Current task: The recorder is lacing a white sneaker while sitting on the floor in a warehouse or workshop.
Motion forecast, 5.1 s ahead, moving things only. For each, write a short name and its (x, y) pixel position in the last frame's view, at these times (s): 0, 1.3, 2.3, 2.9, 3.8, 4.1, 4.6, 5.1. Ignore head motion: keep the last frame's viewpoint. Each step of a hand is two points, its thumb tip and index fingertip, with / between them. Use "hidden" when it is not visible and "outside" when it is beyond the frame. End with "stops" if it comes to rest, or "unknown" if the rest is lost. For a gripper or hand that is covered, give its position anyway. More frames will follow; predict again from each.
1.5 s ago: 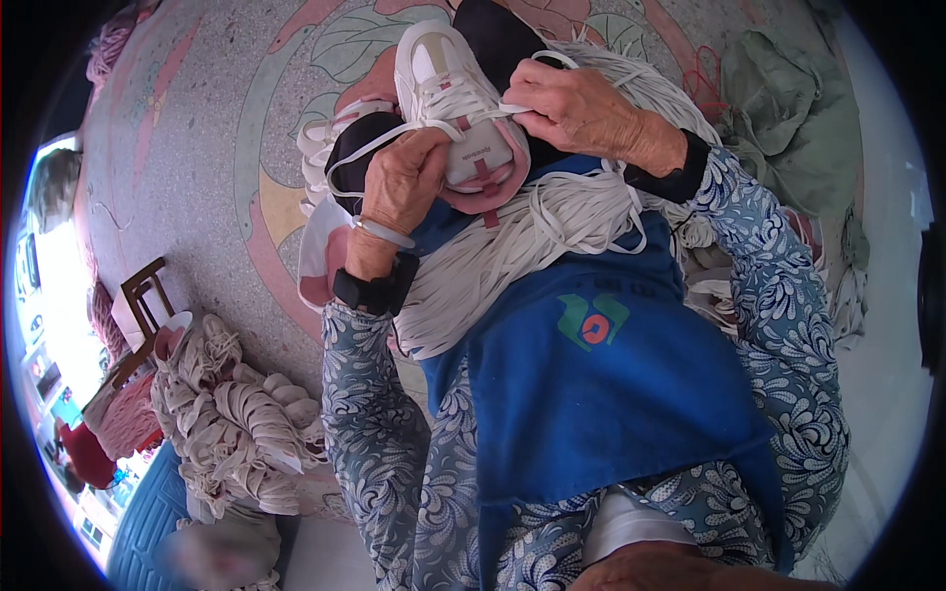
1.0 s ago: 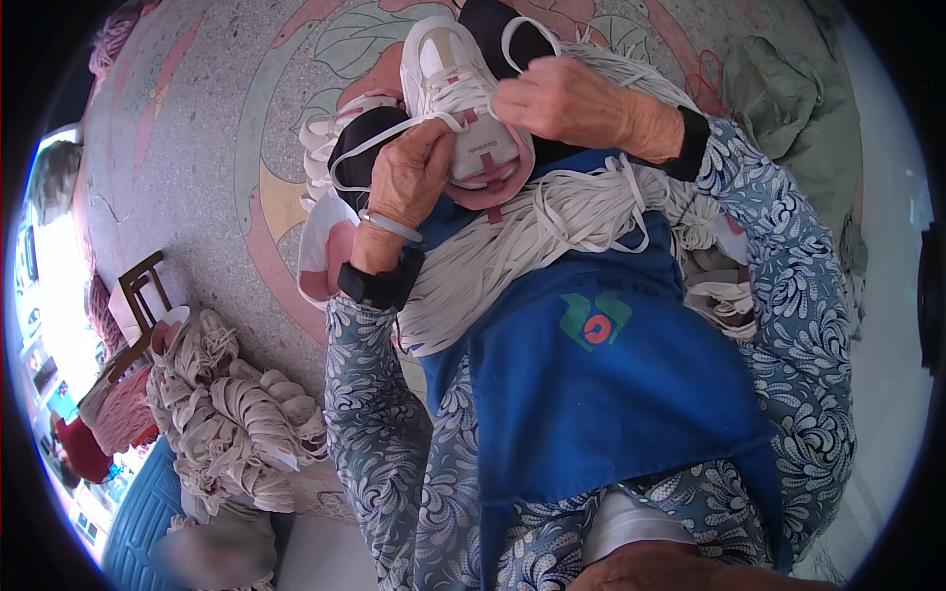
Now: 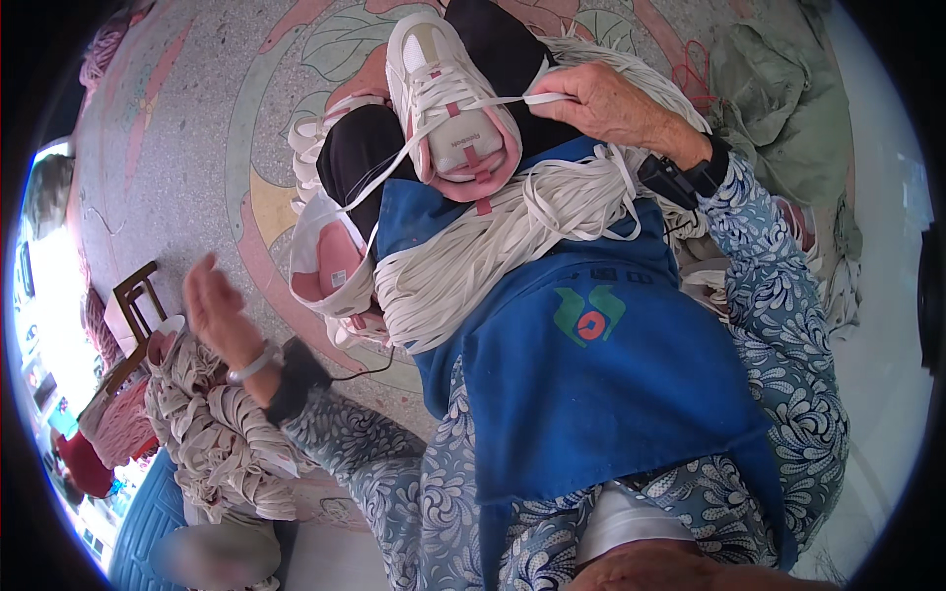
left hand: (208, 268)/(213, 252) (397, 134)/(403, 137) (402, 133)/(401, 136) (402, 132)/(401, 135) (404, 133)/(402, 134) (406, 130)/(406, 132) (408, 122)/(398, 128) (417, 123)/(404, 126)
right hand: (541, 109)/(538, 97) (487, 124)/(498, 106) (508, 109)/(497, 99) (505, 104)/(501, 100) (498, 102)/(498, 94) (501, 98)/(513, 97) (493, 120)/(509, 102) (502, 122)/(515, 107)

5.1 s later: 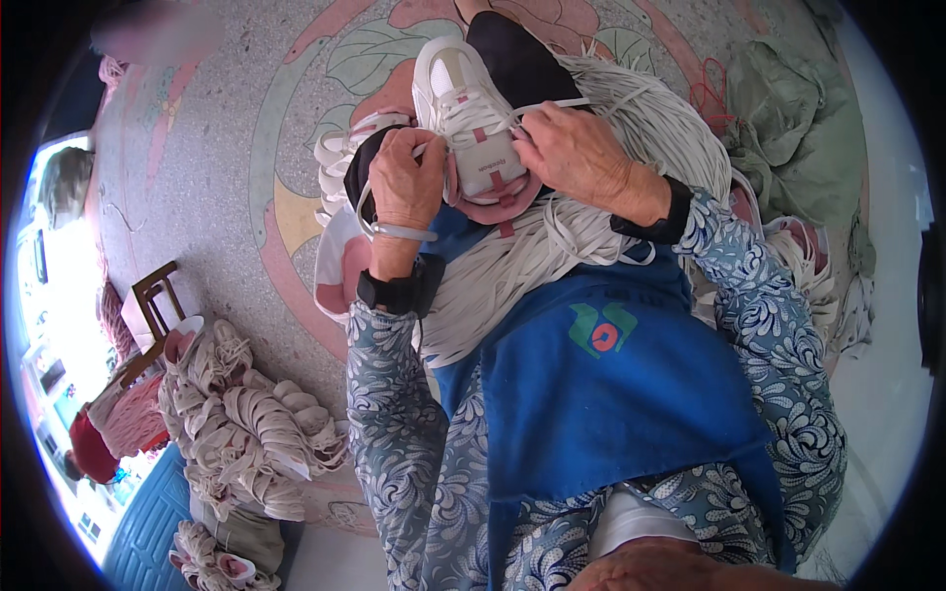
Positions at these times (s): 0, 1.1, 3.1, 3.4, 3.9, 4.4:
white and pink sneaker: (475, 130) (476, 116) (472, 97) (484, 97) (488, 104) (489, 107)
white flat shoelace: (471, 123) (474, 104) (481, 91) (485, 86) (490, 99) (497, 97)
left hand: (443, 140)/(431, 142) (453, 134)/(442, 129) (462, 146)/(452, 125) (476, 148)/(457, 117) (448, 149)/(453, 164) (535, 162)/(544, 158)
right hand: (525, 142)/(538, 128) (510, 130)/(510, 118) (478, 131)/(482, 124) (478, 128)/(487, 115) (524, 180)/(527, 179) (601, 322)/(580, 316)

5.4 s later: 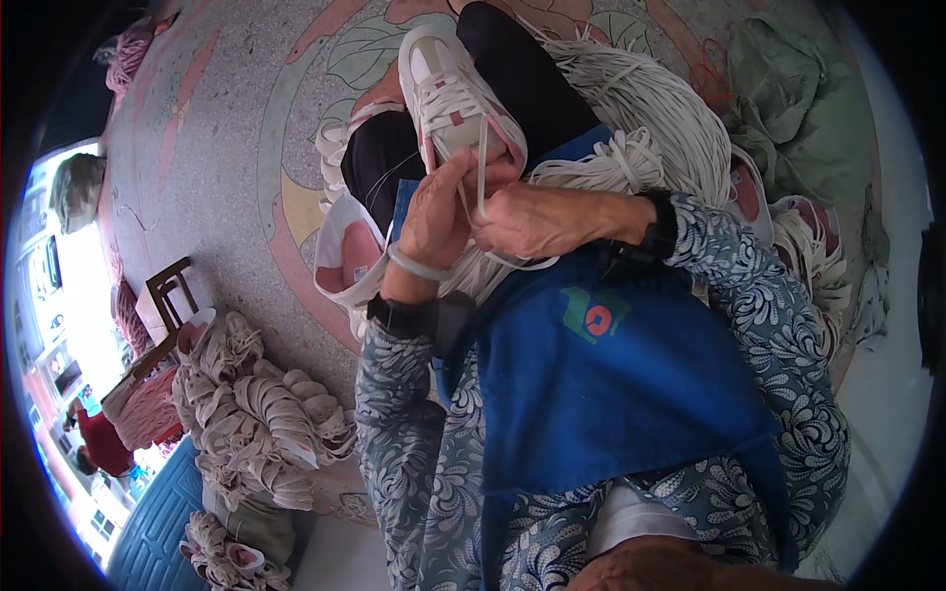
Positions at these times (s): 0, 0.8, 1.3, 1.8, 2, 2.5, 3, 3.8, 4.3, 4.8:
white flat shoelace: (473, 142) (473, 152) (446, 126) (451, 117) (446, 117) (447, 110) stops
left hand: (464, 151)/(499, 160) (503, 205)/(518, 216) (279, 191)/(295, 199) (171, 328)/(172, 313) (174, 335)/(171, 317) (384, 175)/(396, 168) (412, 153)/(415, 156) (414, 145)/(418, 151) (411, 143)/(418, 151) (416, 157)/(407, 147)
right hand: (487, 252)/(494, 238) (474, 171)/(466, 187) (510, 45)/(484, 56) (542, 35)/(528, 37) (543, 37)/(534, 37) (547, 64)/(534, 47) (531, 107)/(525, 100) (509, 105)/(513, 102) (502, 111)/(509, 110) (496, 125)/(506, 121)

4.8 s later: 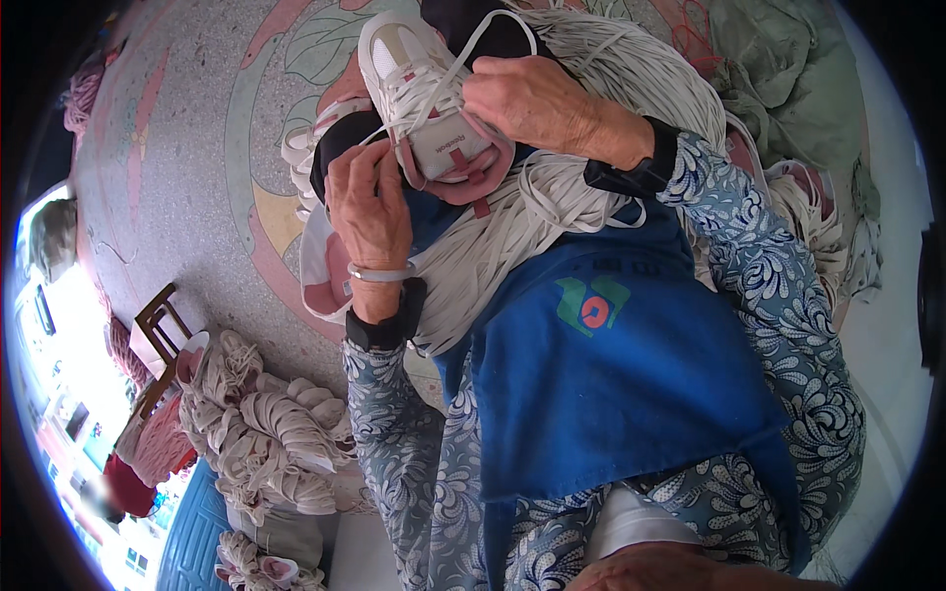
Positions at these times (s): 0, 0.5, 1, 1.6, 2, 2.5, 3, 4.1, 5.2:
white flat shoelace: (429, 99) (430, 92) (429, 84) (420, 88) (428, 84) (426, 86) (427, 113) (448, 119) (442, 114)
left hand: (396, 154)/(384, 144) (403, 150)/(399, 137) (411, 142)/(415, 122) (422, 142)/(408, 127) (407, 128)/(396, 124) (409, 135)/(396, 129) (444, 152)/(478, 150) (456, 190)/(466, 187) (420, 116)/(395, 120)
right hand: (480, 111)/(491, 104) (482, 134)/(501, 99) (492, 119)/(476, 101) (428, 185)/(435, 179) (438, 142)/(444, 128) (421, 152)/(423, 137) (464, 318)/(474, 309) (499, 142)/(493, 166) (489, 161)/(483, 187)

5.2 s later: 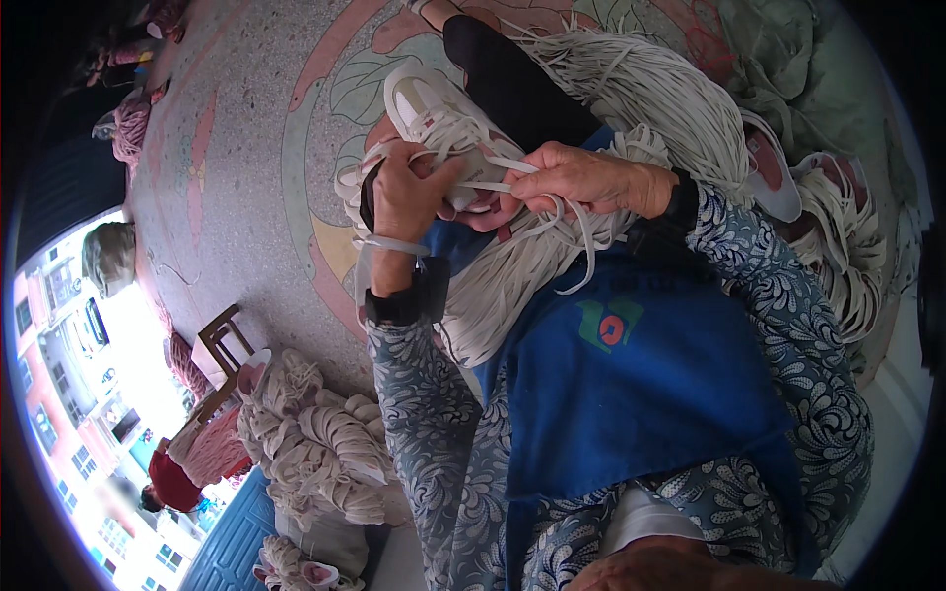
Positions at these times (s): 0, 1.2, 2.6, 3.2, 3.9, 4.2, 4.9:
white flat shoelace: (469, 149) (468, 175) (452, 150) (449, 137) stops
left hand: (451, 152)/(431, 156) (402, 125)/(404, 122) (333, 213)/(353, 201) (420, 189)/(435, 190) (418, 190)/(442, 186) (410, 207)/(427, 204) (401, 217)/(409, 205)
right hand: (511, 188)/(509, 212) (508, 249)/(528, 261) (519, 77)/(506, 92) (515, 59)/(510, 53) (522, 137)/(523, 133) (500, 135)/(503, 131) (500, 137)/(510, 127)

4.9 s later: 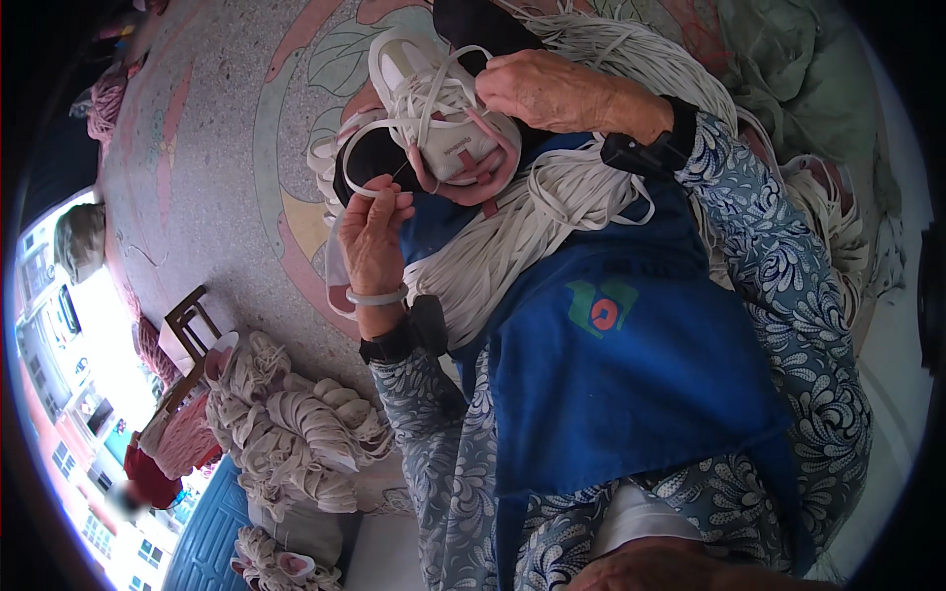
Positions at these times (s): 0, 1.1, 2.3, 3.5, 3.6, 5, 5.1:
left hand: (380, 189)/(389, 177) (396, 170)/(394, 166) (431, 146)/(421, 145) (436, 140)/(425, 140) (438, 140)/(425, 139) (447, 147)/(434, 142) (448, 147)/(435, 140)
right hand: (492, 108)/(503, 99) (497, 108)/(503, 101) (524, 117)/(531, 89) (529, 111)/(511, 91) (530, 111)/(511, 91) (473, 118)/(478, 114) (457, 118)/(465, 116)

